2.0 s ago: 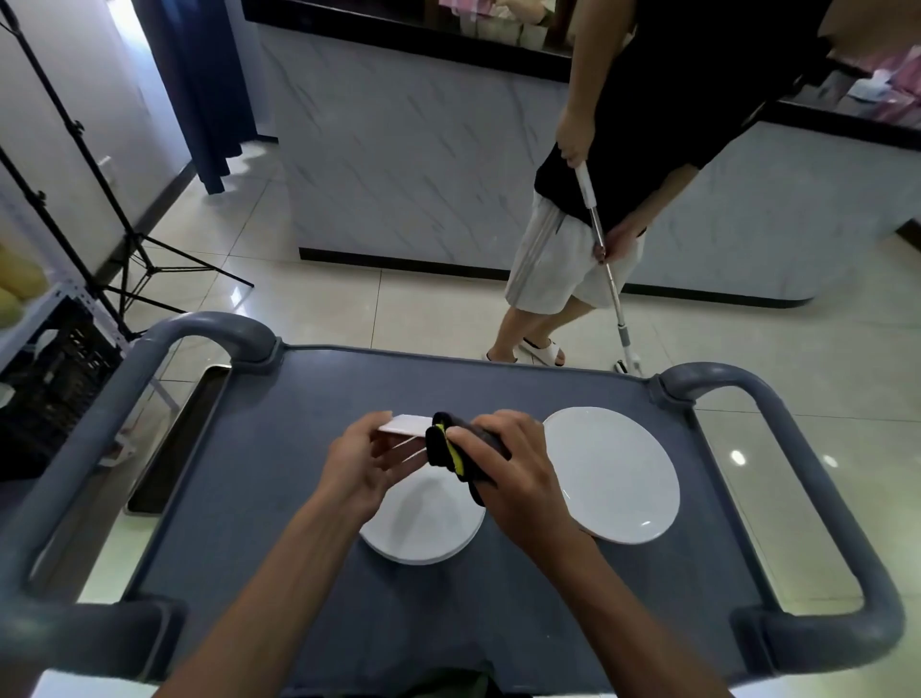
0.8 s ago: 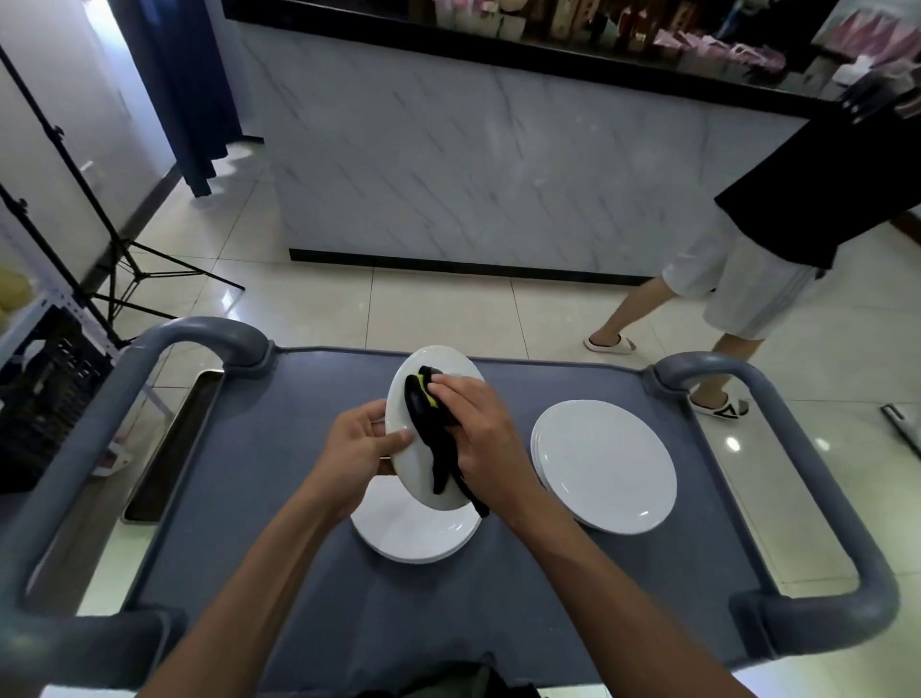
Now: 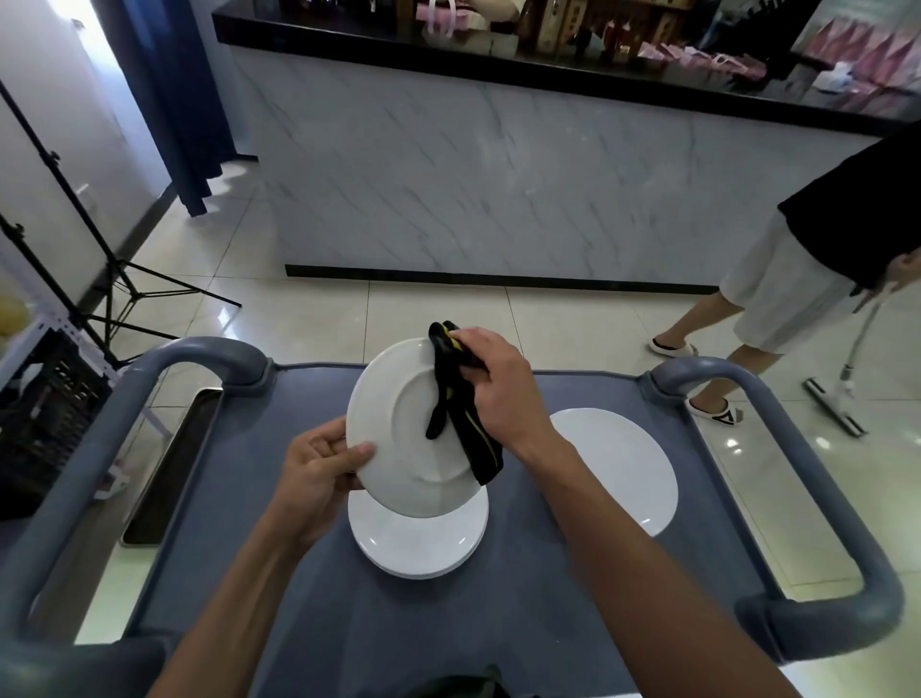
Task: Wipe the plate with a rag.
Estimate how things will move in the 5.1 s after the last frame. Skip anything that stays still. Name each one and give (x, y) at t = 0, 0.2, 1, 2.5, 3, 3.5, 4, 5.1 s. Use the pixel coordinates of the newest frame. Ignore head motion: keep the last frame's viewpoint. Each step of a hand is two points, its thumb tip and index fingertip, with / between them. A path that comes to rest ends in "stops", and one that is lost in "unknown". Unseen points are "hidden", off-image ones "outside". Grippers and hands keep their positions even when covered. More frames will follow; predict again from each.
black and yellow rag: (460, 396) (471, 402) (385, 418) (412, 390) (501, 399) (620, 421) (723, 441) (720, 494)
white plate: (419, 427) (409, 416) (392, 360) (425, 411) (446, 413) (532, 392) (628, 418) (613, 471)
left hand: (372, 447)/(382, 419) (355, 442)/(365, 415) (348, 395)/(358, 371) (393, 429)/(402, 404) (402, 432)/(412, 411) (507, 393)/(517, 378) (614, 438)/(625, 431) (620, 530)/(629, 520)
right hand: (470, 369)/(449, 338) (483, 374)/(467, 344) (404, 437)/(389, 398) (438, 399)/(407, 358) (521, 378)/(496, 343) (632, 399)/(614, 367) (739, 421)/(729, 386) (738, 482)/(720, 446)

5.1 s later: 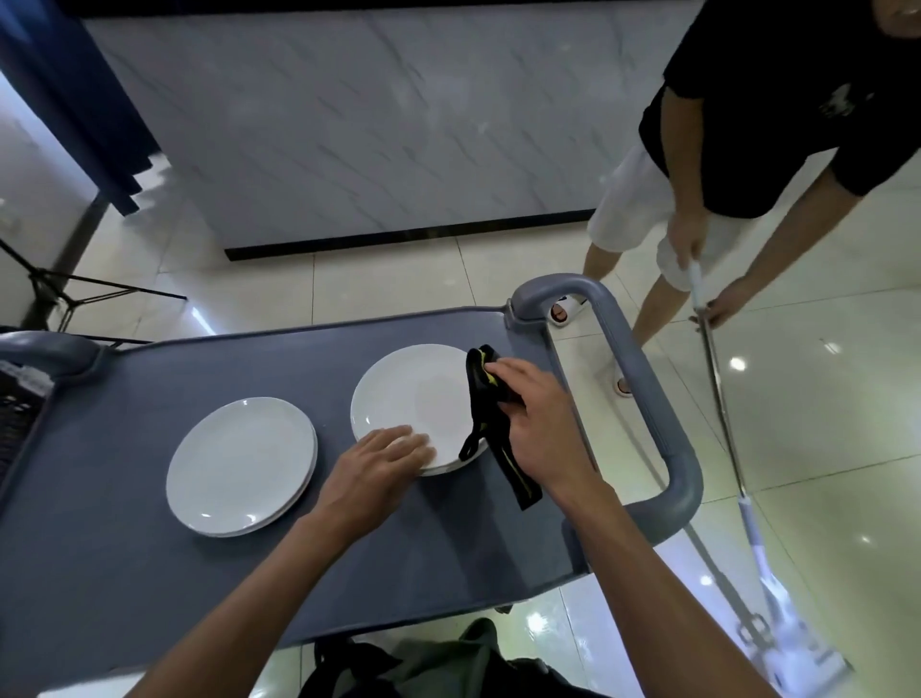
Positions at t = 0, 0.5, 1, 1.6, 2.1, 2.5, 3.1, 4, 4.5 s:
black and yellow rag: (491, 414) (463, 415) (359, 409) (187, 446) (202, 452) (215, 449) (208, 446) (161, 400) (211, 352)
white plate: (240, 465) (240, 465) (240, 465) (240, 465) (240, 465) (241, 464) (227, 462) (200, 431) (169, 401)
left hand: (415, 464)/(427, 453) (414, 469)/(419, 468) (306, 468)/(311, 464) (171, 489)/(160, 484) (182, 490)/(170, 486) (186, 492)/(174, 486) (172, 488)/(182, 471) (152, 473)/(157, 431) (126, 454)/(122, 412)
right hand: (509, 399)/(492, 365) (482, 402)/(461, 370) (377, 398)/(352, 367) (201, 438)/(178, 413) (215, 453)/(197, 432) (235, 477)/(212, 439) (229, 476)/(215, 428) (199, 420)/(161, 387) (244, 375)/(211, 335)

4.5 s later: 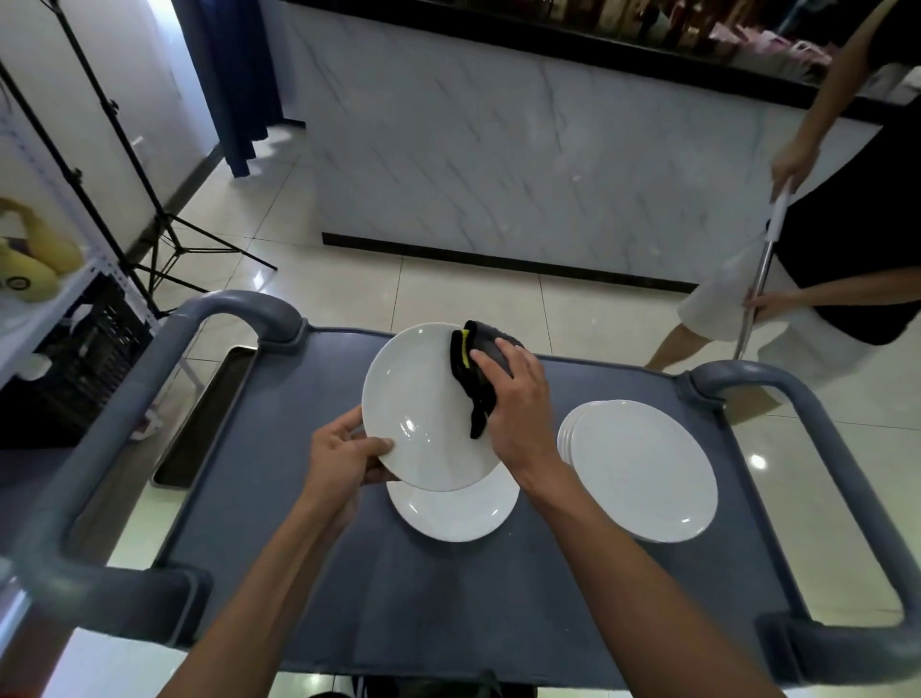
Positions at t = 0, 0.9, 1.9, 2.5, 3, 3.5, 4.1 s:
black and yellow rag: (475, 367) (413, 413) (439, 360) (433, 382) (458, 328) (494, 370) (485, 389)
white plate: (437, 407) (423, 358) (469, 401) (468, 384) (470, 398) (453, 360) (464, 355)
left hand: (389, 449)/(395, 407) (379, 411)/(383, 376) (419, 434)/(429, 392) (415, 420)/(430, 381) (413, 431)/(427, 388) (402, 409)/(412, 366) (411, 404)/(417, 367)
right hand: (500, 397)/(480, 352) (451, 454)/(418, 401) (468, 388)/(435, 353) (450, 409)/(428, 380) (476, 353)/(456, 313) (523, 398)/(493, 356) (506, 428)/(489, 378)

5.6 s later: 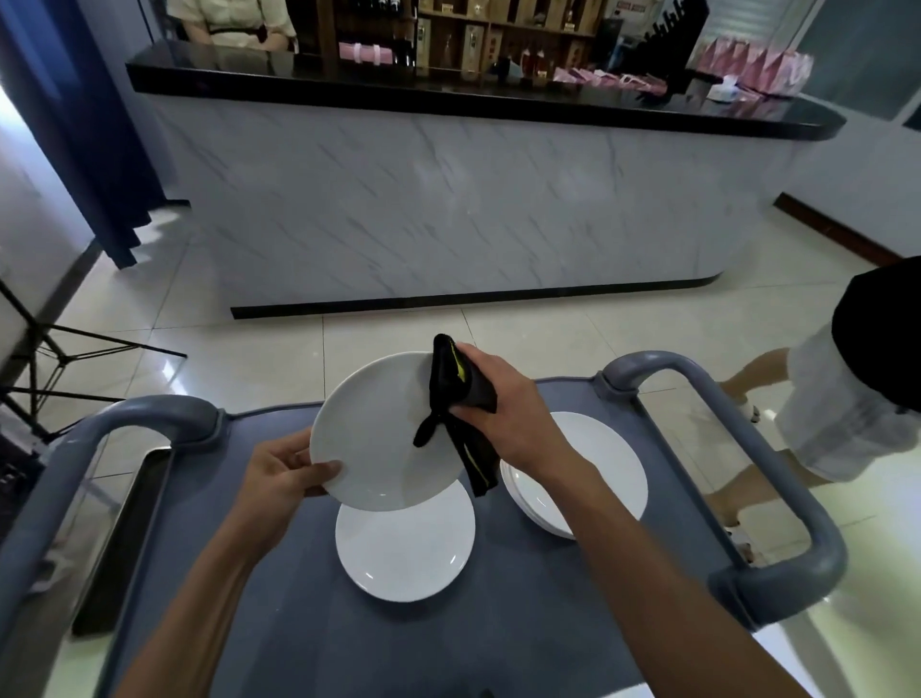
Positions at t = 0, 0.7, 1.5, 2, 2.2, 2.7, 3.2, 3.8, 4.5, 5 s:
black and yellow rag: (460, 403) (469, 433) (452, 485) (458, 497) (453, 497) (420, 471) (413, 427) (447, 420) (353, 451) (452, 438)
white plate: (394, 430) (408, 444) (404, 471) (417, 435) (405, 432) (422, 460) (412, 475) (379, 418) (352, 389) (372, 406)
left hand: (338, 468)/(348, 433) (353, 462)/(360, 440) (393, 469)/(405, 477) (384, 461)/(393, 448) (374, 457)/(381, 450) (393, 479)/(399, 453) (382, 494)/(391, 467) (336, 456)/(342, 430) (315, 428)/(322, 406) (320, 437)/(332, 415)
right hand: (455, 411)/(458, 346) (468, 434)/(469, 386) (476, 475)/(460, 457) (478, 492)/(456, 464) (462, 511)/(454, 454) (441, 467)/(418, 437) (433, 416)/(413, 382) (459, 402)/(439, 368) (382, 477)/(357, 426) (465, 427)/(449, 390)

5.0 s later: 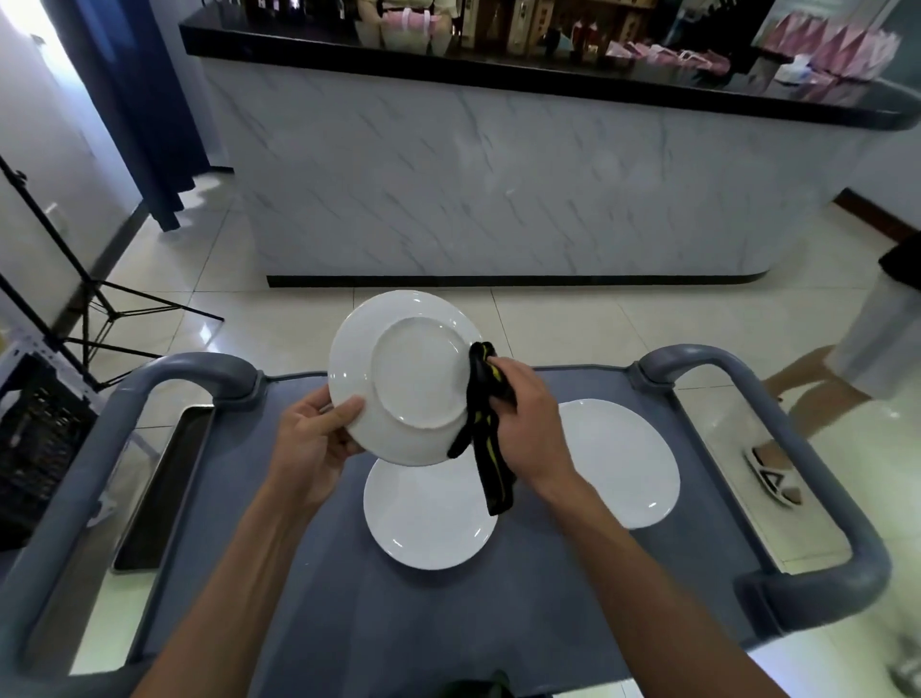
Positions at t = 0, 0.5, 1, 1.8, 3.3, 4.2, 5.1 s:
black and yellow rag: (486, 414) (478, 376) (454, 399) (718, 427) (707, 476) (492, 484) (393, 495)
white plate: (409, 377) (441, 413) (451, 425) (602, 402) (610, 459) stops
left hand: (359, 403)/(370, 382) (394, 428)/(405, 412) (425, 438)/(431, 417) (581, 442)/(609, 430) (600, 522)/(627, 507) (411, 513)/(414, 506) (377, 526)/(386, 510)
right hand: (500, 405)/(486, 367) (502, 368)/(476, 332) (476, 406)/(451, 366) (737, 421)/(724, 382) (732, 468)/(705, 431) (510, 479)/(481, 444) (422, 516)/(399, 476)

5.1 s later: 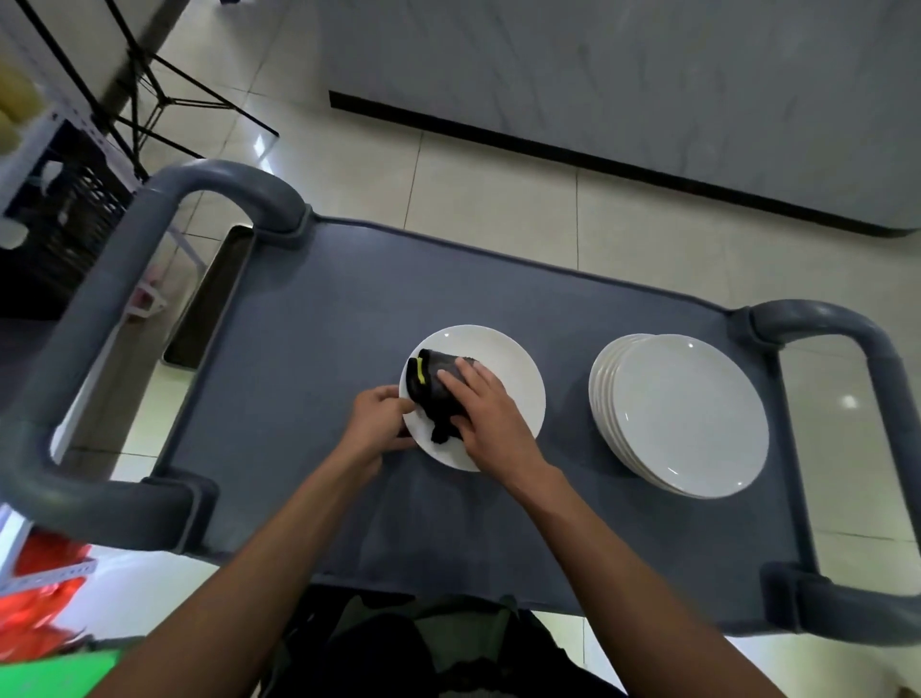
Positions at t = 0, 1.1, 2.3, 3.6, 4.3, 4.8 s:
black and yellow rag: (433, 386) (462, 342) (486, 376) (452, 320) (487, 334) (556, 274)
white plate: (472, 397) (480, 385) (484, 297) (494, 332) (504, 315) (502, 334)
left hand: (410, 412)/(422, 398) (424, 416)/(443, 378) (425, 336)/(433, 295) (431, 354)/(452, 310) (439, 340)/(459, 298) (437, 352)/(453, 302)
right hand: (459, 416)/(444, 368) (486, 356)/(473, 322) (511, 410)/(494, 361) (484, 338)/(452, 304) (515, 352)/(497, 311) (585, 280)/(584, 239)

